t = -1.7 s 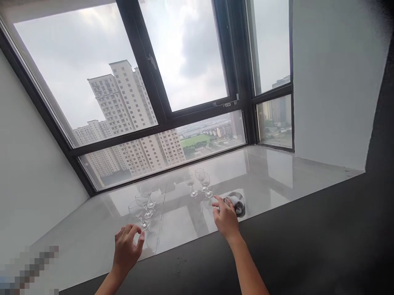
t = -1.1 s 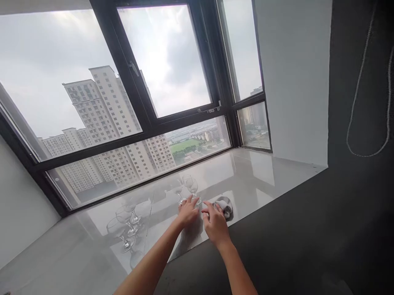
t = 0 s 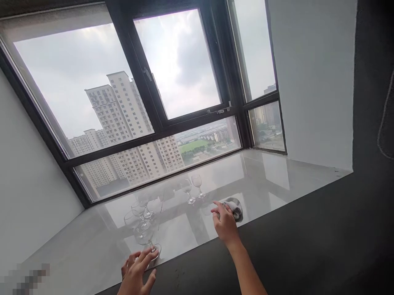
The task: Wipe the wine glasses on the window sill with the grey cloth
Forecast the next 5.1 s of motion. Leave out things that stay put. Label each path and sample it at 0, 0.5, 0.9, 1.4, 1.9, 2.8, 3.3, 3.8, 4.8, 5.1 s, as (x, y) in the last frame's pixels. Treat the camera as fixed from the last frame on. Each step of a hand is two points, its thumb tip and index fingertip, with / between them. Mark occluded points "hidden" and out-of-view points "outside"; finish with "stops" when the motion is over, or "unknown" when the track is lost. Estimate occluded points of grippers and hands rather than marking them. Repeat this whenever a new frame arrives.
clear wine glass: (147, 238) (124, 245) (115, 235) (122, 222) (129, 211) stops
clear wine glass: (188, 190) (188, 190) (188, 190) (188, 190) (188, 190) (186, 190) (161, 226) (112, 246) (121, 222) (121, 222)
left hand: (153, 269)/(159, 253) (132, 274)/(135, 261) (120, 256)/(123, 248) unknown

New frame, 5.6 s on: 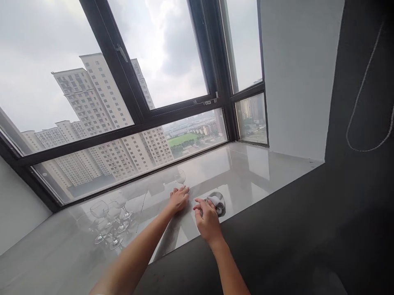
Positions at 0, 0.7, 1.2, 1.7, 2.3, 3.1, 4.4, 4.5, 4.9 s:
clear wine glass: (180, 180) (109, 246) (88, 243) (86, 242) (84, 239) stops
clear wine glass: (108, 230) (108, 230) (108, 230) (108, 230) (107, 231) (166, 202) (178, 193) stops
left hand: (187, 195)/(190, 189) (110, 282)/(126, 252) (91, 266)/(102, 247) (93, 258)/(98, 248) (121, 235)/(117, 236) (171, 208)/(170, 214) (182, 201)/(182, 206) stops
right hand: (199, 210)/(193, 201) (198, 211)/(194, 203) (198, 211)/(194, 204) (198, 211)/(194, 204) (199, 210)/(194, 203) (199, 212)/(195, 203) (201, 217)/(195, 208) (201, 217)/(195, 208) (204, 216)/(195, 204)

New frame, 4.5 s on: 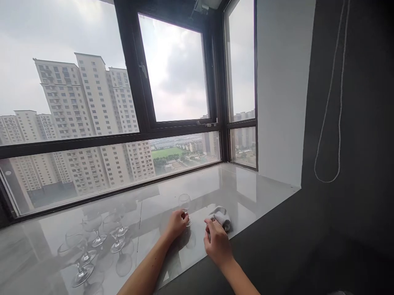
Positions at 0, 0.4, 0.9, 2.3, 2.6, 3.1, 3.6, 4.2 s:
grey cloth: (222, 219) (222, 217) (215, 215) (206, 214) stops
right hand: (210, 233)/(203, 223) (213, 231)/(205, 218) (219, 216)/(216, 203) (212, 214)/(206, 202) stops

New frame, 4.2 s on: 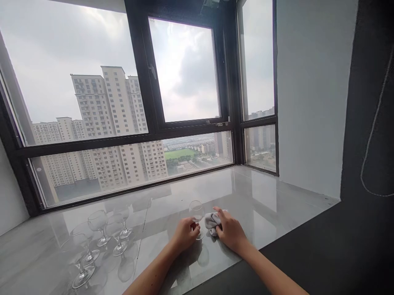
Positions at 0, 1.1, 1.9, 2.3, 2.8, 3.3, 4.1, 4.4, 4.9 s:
grey cloth: (212, 223) (213, 223) (213, 223) (213, 223) (213, 223) (213, 223) (214, 220) (216, 215) (226, 205)
right hand: (222, 226)/(214, 209) (221, 225)/(214, 209) (221, 225)/(214, 209) (221, 226)/(214, 209) (221, 225)/(214, 209) (221, 225)/(214, 210) (222, 223)/(216, 207) (223, 220)/(220, 204) (230, 204)/(229, 199)

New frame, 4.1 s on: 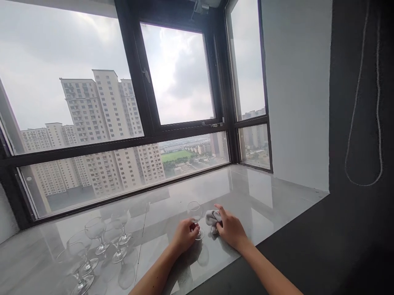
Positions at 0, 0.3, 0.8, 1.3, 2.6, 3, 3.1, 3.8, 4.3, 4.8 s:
grey cloth: (214, 220) (215, 215) (224, 204) (214, 204) (202, 209) (201, 215) (204, 216) (203, 231) (215, 232) (220, 219)
clear wine glass: (195, 216) (193, 214) (198, 215) (203, 217) (200, 219) (199, 222) (200, 222) hidden hidden (188, 213)
right hand: (222, 222)/(215, 206) (222, 219)/(218, 203) (228, 202)/(227, 198) (218, 200)/(220, 193) (209, 209)/(206, 192) (197, 213)/(206, 191) (196, 224)/(206, 192) (210, 240)/(201, 203) (226, 239)/(212, 204) (233, 230)/(222, 201)

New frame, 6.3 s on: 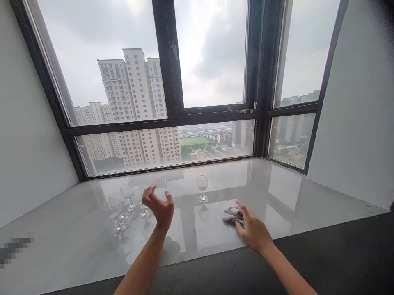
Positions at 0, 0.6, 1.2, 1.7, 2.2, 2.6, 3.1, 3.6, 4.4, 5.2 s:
grey cloth: (233, 215) (238, 213) (243, 207) (240, 208) (238, 210) stops
clear wine glass: (142, 202) (139, 201) (195, 192) (217, 198) (215, 196) (217, 196) (218, 197) (218, 201) (220, 203) (167, 215)
left hand: (165, 191)/(156, 184) (149, 198)/(132, 201) (195, 195)/(191, 187) (215, 203)/(215, 194) (213, 202)/(213, 195) (216, 203)/(215, 196) (215, 205)/(217, 198) (215, 210)/(215, 197) (215, 211)/(216, 200) (176, 221)/(171, 217)
right hand: (238, 218)/(235, 202) (242, 217)/(247, 197) (247, 211)/(262, 194) (244, 212)/(255, 193) (243, 213)/(250, 194) (241, 213)/(245, 195) (242, 214)/(243, 200) (243, 215)/(242, 203) stops

